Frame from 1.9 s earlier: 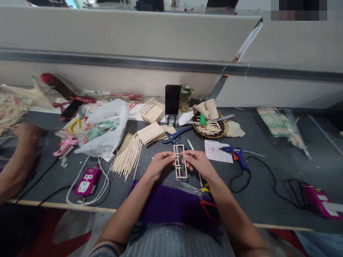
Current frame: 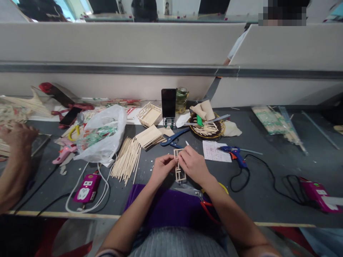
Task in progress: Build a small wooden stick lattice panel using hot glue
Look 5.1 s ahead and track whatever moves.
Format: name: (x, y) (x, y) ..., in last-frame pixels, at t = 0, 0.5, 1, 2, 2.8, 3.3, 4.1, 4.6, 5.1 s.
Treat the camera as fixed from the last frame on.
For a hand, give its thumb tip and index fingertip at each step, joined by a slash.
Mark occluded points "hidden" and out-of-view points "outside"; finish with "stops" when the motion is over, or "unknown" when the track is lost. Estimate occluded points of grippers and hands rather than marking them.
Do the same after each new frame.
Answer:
wooden stick lattice panel: (180, 166) (179, 172) (176, 165) (168, 156) (163, 162) (171, 166) (177, 167) stops
left hand: (180, 159)/(179, 161) (182, 162)/(179, 167) (175, 157)/(175, 161) (166, 160)/(167, 158) (161, 167)/(164, 163) (170, 170)/(171, 167) (157, 155)/(160, 154) (174, 170)/(172, 153) (172, 169)/(172, 154)
right hand: (180, 155)/(180, 160) (186, 154)/(186, 161) (220, 155)/(219, 158) (183, 174)/(180, 173) (183, 171)/(182, 173) (182, 168)/(181, 170) (244, 160)/(240, 163) (189, 168)/(187, 171) (183, 166)/(183, 170)

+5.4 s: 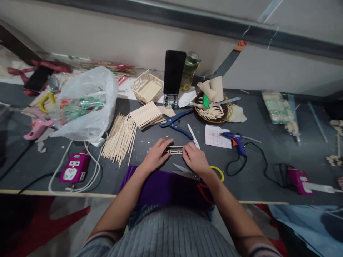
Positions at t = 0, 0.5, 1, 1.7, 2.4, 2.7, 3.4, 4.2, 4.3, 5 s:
wooden stick lattice panel: (175, 150) (176, 150) (177, 146) (181, 147) (180, 149) (180, 146) (181, 148) (177, 144) (178, 145) (161, 143)
left hand: (169, 153)/(173, 140) (171, 148)/(172, 144) (175, 146)/(171, 141) (180, 150)/(174, 145) (182, 151)/(177, 145) (179, 148)/(173, 143) (183, 152)/(182, 148) (176, 148)/(172, 144) (176, 150)/(175, 146) (167, 140)/(165, 137)
right hand: (184, 150)/(183, 152) (197, 147)/(197, 151) (187, 148)/(186, 148) (192, 150)/(192, 152) (193, 150)/(188, 151) (202, 161)/(201, 168) (192, 146)/(190, 149) (190, 143)/(190, 145) (187, 144)/(187, 145) unknown

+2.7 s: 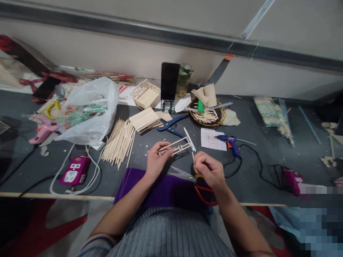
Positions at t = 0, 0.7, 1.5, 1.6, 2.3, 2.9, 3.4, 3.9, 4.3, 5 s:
wooden stick lattice panel: (175, 148) (177, 150) (172, 146) (174, 147) (158, 146) (166, 140) (175, 148) (169, 150) stops
short wooden stick: (193, 156) (193, 156) (193, 156) (193, 156) (193, 156) (193, 156) (193, 156) (193, 156) (193, 156) (184, 143)
left hand: (175, 150)/(170, 145) (178, 153)/(177, 149) (172, 149)/(168, 145) (172, 152)/(170, 147) (163, 142)/(162, 140) (166, 148)/(160, 136) (169, 154)/(168, 138) (164, 148)/(166, 138) (153, 145)/(156, 140) (156, 139)/(158, 140)
right hand: (195, 161)/(195, 168) (187, 148)/(185, 151) (184, 145)/(184, 147) (181, 145)/(182, 147) unknown

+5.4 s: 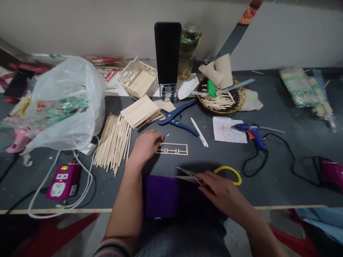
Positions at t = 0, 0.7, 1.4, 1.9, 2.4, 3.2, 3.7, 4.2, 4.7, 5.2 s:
wooden stick lattice panel: (172, 149) (178, 147) (178, 146) (178, 149) (171, 147) (185, 150) stops
short wooden stick: (196, 179) (207, 154) (188, 135) (181, 141) (171, 131) (176, 134) stops
left hand: (160, 142)/(162, 143) (169, 143)/(168, 142) (174, 143)/(180, 143) (182, 147)/(179, 151) (183, 137)/(177, 143) (182, 134)/(177, 134) (183, 134)/(178, 134) (184, 134)/(179, 134) (185, 135)/(180, 135) (186, 135)/(180, 135)
right hand: (202, 181)/(196, 178) (204, 152)/(205, 153) (187, 133)/(186, 134) (178, 136)/(178, 138) (184, 140)/(182, 133) (189, 138)/(188, 137) (189, 140)/(188, 137) (189, 140)/(188, 139) stops

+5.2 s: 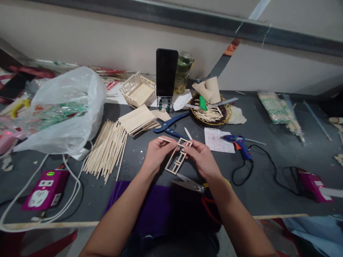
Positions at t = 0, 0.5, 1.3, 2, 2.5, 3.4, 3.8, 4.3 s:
short wooden stick: (173, 142) (175, 146) (178, 151) (179, 150) stops
left hand: (181, 142)/(175, 143) (173, 142)/(171, 138) (176, 150)/(178, 151) stops
right hand: (182, 147)/(182, 148) (184, 147)/(184, 149) (182, 151)/(181, 153) (184, 151)/(180, 151) (184, 151)/(181, 152) (185, 153)/(182, 150) stops

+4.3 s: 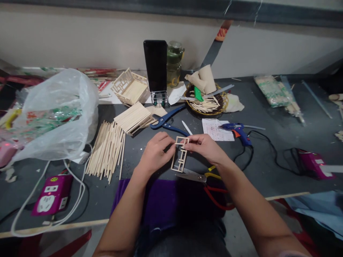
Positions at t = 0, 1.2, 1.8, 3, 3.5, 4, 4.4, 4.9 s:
short wooden stick: (178, 144) (179, 144) (179, 145) (179, 145) (179, 146) (178, 145) (178, 142) (165, 131)
left hand: (175, 143)/(176, 146) (175, 143)/(175, 147) (175, 143)/(175, 147) (175, 145)/(174, 150) (175, 145)/(174, 150) (174, 144)/(173, 149) (176, 142)/(174, 147) (166, 133)/(164, 137)
right hand: (182, 147)/(179, 144) (182, 148)/(179, 145) (181, 148)/(179, 145) (182, 149)/(181, 148) (182, 149)/(180, 148) (183, 144)/(180, 141) (197, 157)/(192, 150) (219, 191)/(204, 172)

